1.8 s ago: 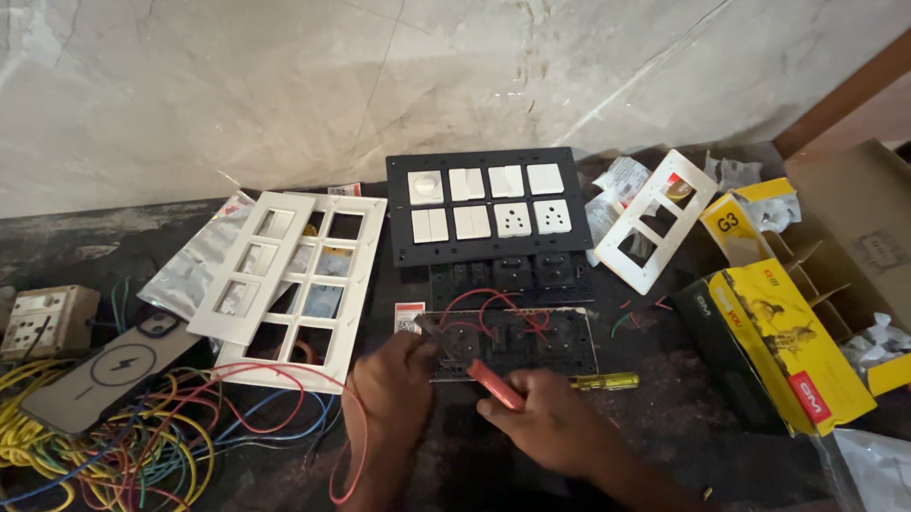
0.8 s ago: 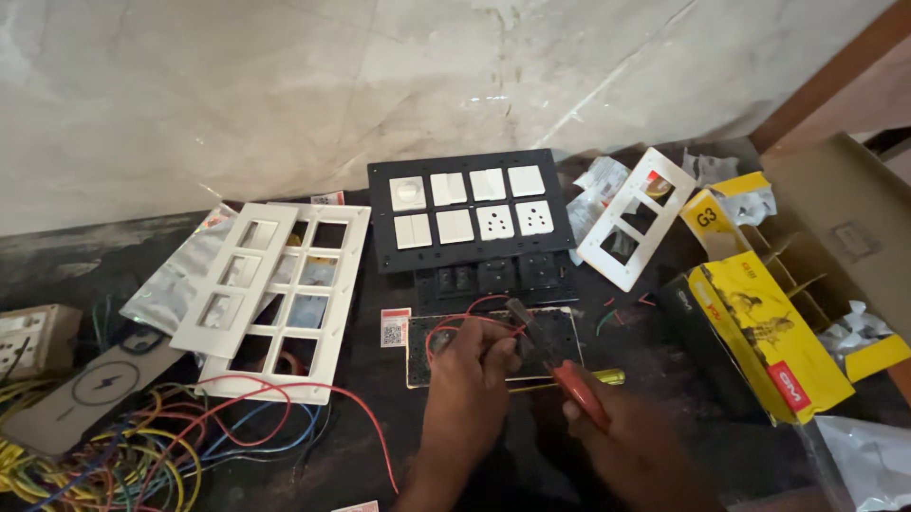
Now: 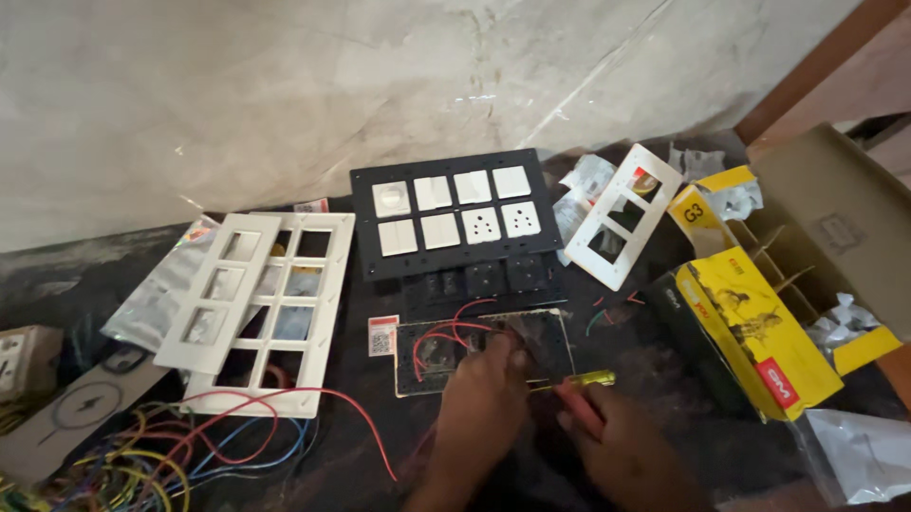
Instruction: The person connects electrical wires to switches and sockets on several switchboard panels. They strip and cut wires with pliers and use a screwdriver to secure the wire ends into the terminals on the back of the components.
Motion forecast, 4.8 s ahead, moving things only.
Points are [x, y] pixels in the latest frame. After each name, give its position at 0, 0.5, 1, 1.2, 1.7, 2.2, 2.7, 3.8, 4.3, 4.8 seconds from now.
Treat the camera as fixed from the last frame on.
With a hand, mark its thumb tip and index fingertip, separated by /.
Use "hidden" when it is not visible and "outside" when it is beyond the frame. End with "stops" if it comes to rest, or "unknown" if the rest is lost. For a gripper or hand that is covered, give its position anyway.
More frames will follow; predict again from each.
red-handled pliers: [569, 393] [583, 383] [629, 333] [630, 327] [615, 336] [603, 341] [603, 341] [603, 341] [616, 339] [604, 377]
long red wire: [379, 444] [383, 447] [363, 478] [336, 497] [265, 487] stops
thin black wire with stripped sections: hidden hidden hidden [296, 457] [245, 469] [212, 492] [272, 480] [342, 414] [356, 426] [366, 413]
left hand: [526, 348]/[512, 348] [534, 353]/[514, 370] [514, 373]/[488, 359] [438, 360]/[432, 379] [350, 415]/[332, 426] [301, 453]/[288, 450] [222, 472]/[226, 467] [453, 404]/[459, 388] [523, 406]/[522, 391] [524, 357]/[522, 353]
right hand: [559, 415]/[567, 386] [583, 409]/[578, 401] [628, 353]/[640, 344] [620, 355]/[649, 343] [596, 347]/[628, 321] [310, 441]/[320, 447] [310, 393]/[305, 419] [523, 384]/[509, 353] [602, 356]/[629, 323] [634, 384]/[596, 390]

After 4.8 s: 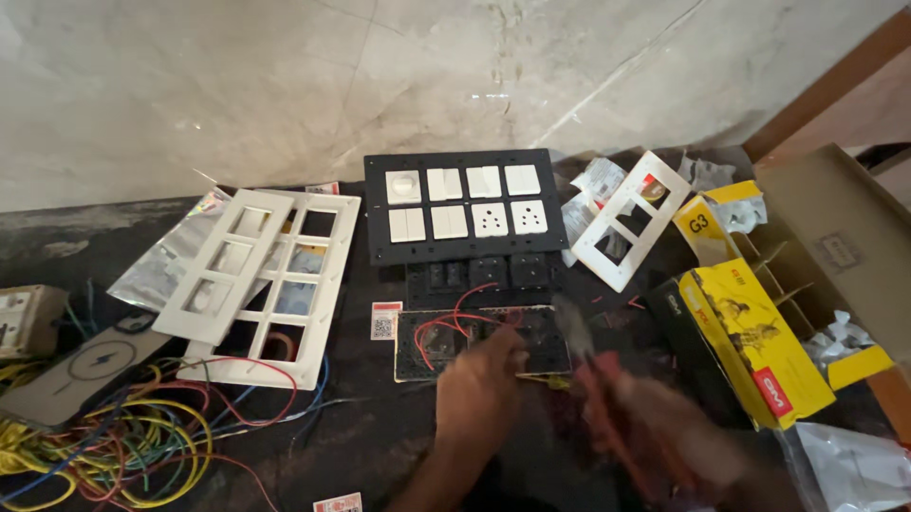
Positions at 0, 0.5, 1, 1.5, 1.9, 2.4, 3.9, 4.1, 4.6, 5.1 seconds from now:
red-handled pliers: [598, 374] [592, 393] [579, 390] [587, 396] [622, 378] [597, 379] [609, 326] stops
thin black wire with stripped sections: [356, 400] [369, 391] [373, 390] [372, 390] [381, 391] [388, 374] [381, 398] [365, 397] [375, 375] [374, 378]
left hand: [519, 351]/[517, 346] [519, 337]/[515, 335] [531, 351]/[529, 357] [524, 352]/[528, 351] [541, 341]/[538, 336] [548, 335]/[542, 338] [549, 323]/[517, 339] [526, 321]/[533, 315] [530, 346]/[525, 334] [534, 370]/[538, 371]
right hand: [627, 383]/[588, 387] [583, 434]/[580, 421] [570, 416]/[568, 403] [573, 414]/[588, 392] [600, 392]/[603, 422] [587, 397]/[587, 392] [594, 339]/[610, 332] [599, 339]/[626, 314] [561, 406]/[559, 376] [558, 388]/[568, 354]

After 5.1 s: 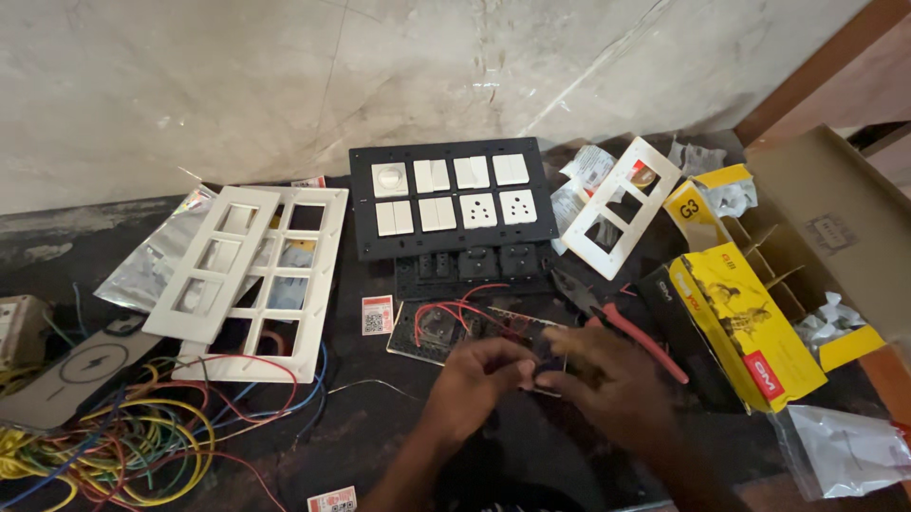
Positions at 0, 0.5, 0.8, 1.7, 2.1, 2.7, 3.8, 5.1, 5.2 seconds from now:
yellow screwdriver: [564, 364] [566, 370] [566, 385] hidden hidden hidden [575, 339] [609, 344] [607, 342]
thin black wire with stripped sections: [367, 381] [367, 374] [367, 385] [369, 380] [370, 380] [363, 385] [367, 401] [368, 415] [368, 415]
left hand: [529, 367]/[534, 368] [532, 392]/[535, 387] [532, 372]/[534, 368] [536, 362]/[533, 360] [537, 357]/[534, 356] [536, 354]/[531, 353] [538, 375]/[528, 370] [533, 366]/[519, 384] [533, 367]/[519, 384]
right hand: [554, 386]/[563, 351] [555, 396]/[551, 418] [551, 405]/[566, 367] [561, 364]/[570, 364] [559, 367]/[560, 355] [561, 359]/[554, 355] [554, 360]/[556, 354] [596, 348]/[613, 329] [591, 345]/[605, 327]

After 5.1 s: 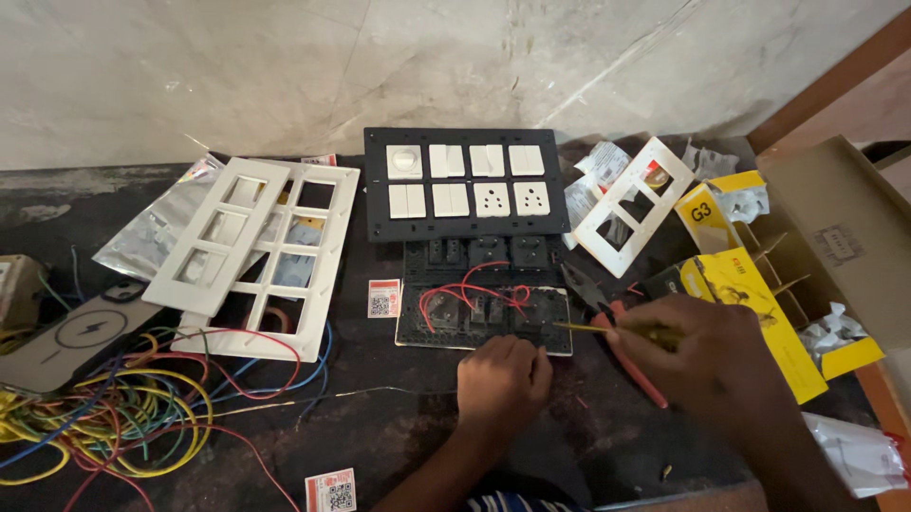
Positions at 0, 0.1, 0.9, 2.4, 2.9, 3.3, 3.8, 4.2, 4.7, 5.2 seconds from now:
yellow screwdriver: [626, 331] [625, 329] [582, 300] [565, 310] [562, 312] [571, 312] [562, 311] [558, 316] stops
left hand: [542, 351]/[527, 368] [541, 351]/[527, 368] [540, 351]/[524, 369] [542, 352]/[528, 366] [543, 348]/[528, 362] [544, 345]/[528, 361] [543, 342]/[527, 317] [548, 339]/[532, 313] stops
right hand: [610, 336]/[627, 318] [606, 332]/[619, 315] [574, 318]/[599, 305] [567, 314]/[589, 306] [569, 315]/[575, 292] [567, 335]/[569, 294] [560, 329]/[585, 306] [564, 339]/[543, 287] [563, 324]/[580, 298] [566, 323]/[597, 312]

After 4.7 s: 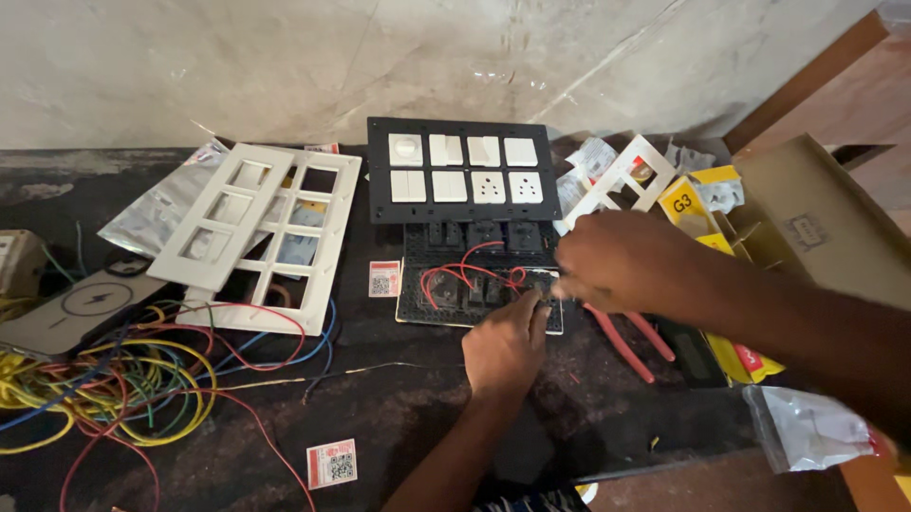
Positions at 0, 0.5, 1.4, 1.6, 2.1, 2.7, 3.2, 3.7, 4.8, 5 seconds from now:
yellow screwdriver: [557, 287] [554, 288] [559, 292] [555, 293] [545, 291] [553, 290] [556, 288] [599, 306] hidden hidden
thin black wire with stripped sections: [370, 367] [370, 367] [372, 370] [371, 370] [369, 366] [371, 368] [371, 370] [376, 366] [443, 311] [437, 314]
black switchboard panel with red wires: [480, 294] [480, 294] [480, 294] [480, 294] [480, 294] [480, 294] [480, 294] [480, 294] [498, 289] [493, 289]
left hand: [546, 311]/[537, 294] [546, 311]/[539, 295] [546, 301]/[539, 304] [545, 301]/[538, 300] [542, 302]/[537, 301] [544, 300]/[536, 304] [545, 297]/[538, 303] [549, 299]/[542, 298] [417, 313]/[429, 302] [414, 306]/[416, 302]
right hand: [565, 295]/[580, 271] [568, 295]/[596, 285] [568, 309]/[562, 277] [589, 298]/[597, 296] [584, 296]/[590, 285] [587, 294]/[593, 286] [566, 282]/[576, 269] [598, 316]/[604, 299] [526, 332]/[536, 322] [523, 327]/[540, 320]

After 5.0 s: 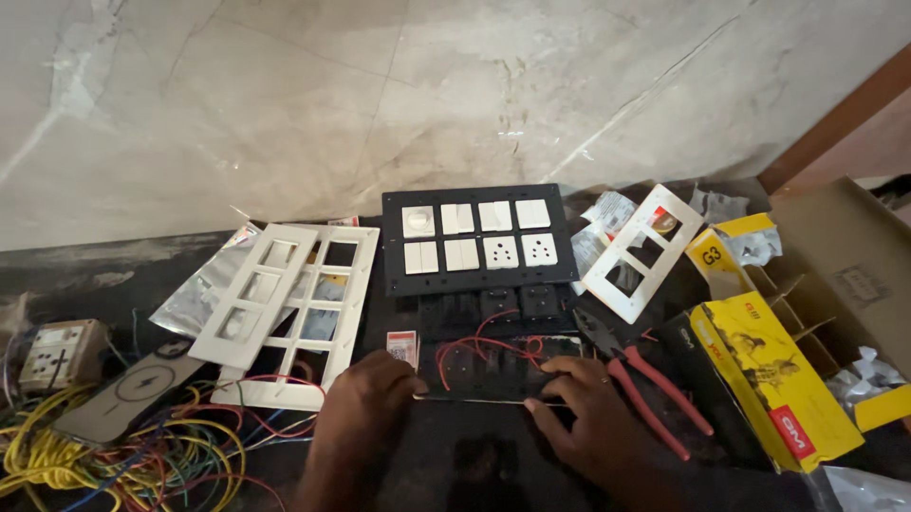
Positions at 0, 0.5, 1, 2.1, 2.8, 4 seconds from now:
red-handled pliers: [631, 367] [617, 365] [647, 366] [435, 473] [415, 473] [406, 461]
thin black wire with stripped sections: [441, 398] [408, 400] [401, 397] [388, 401] stops
left hand: [417, 393]/[419, 389] [402, 388]/[395, 385] [393, 395]/[394, 386] [378, 398]/[379, 369] [380, 425]/[375, 414] [369, 415]/[372, 417]
right hand: [531, 409]/[549, 400] [622, 389]/[637, 360] [658, 392]/[656, 386] outside/[419, 504] [406, 511]/[405, 496] [390, 494]/outside

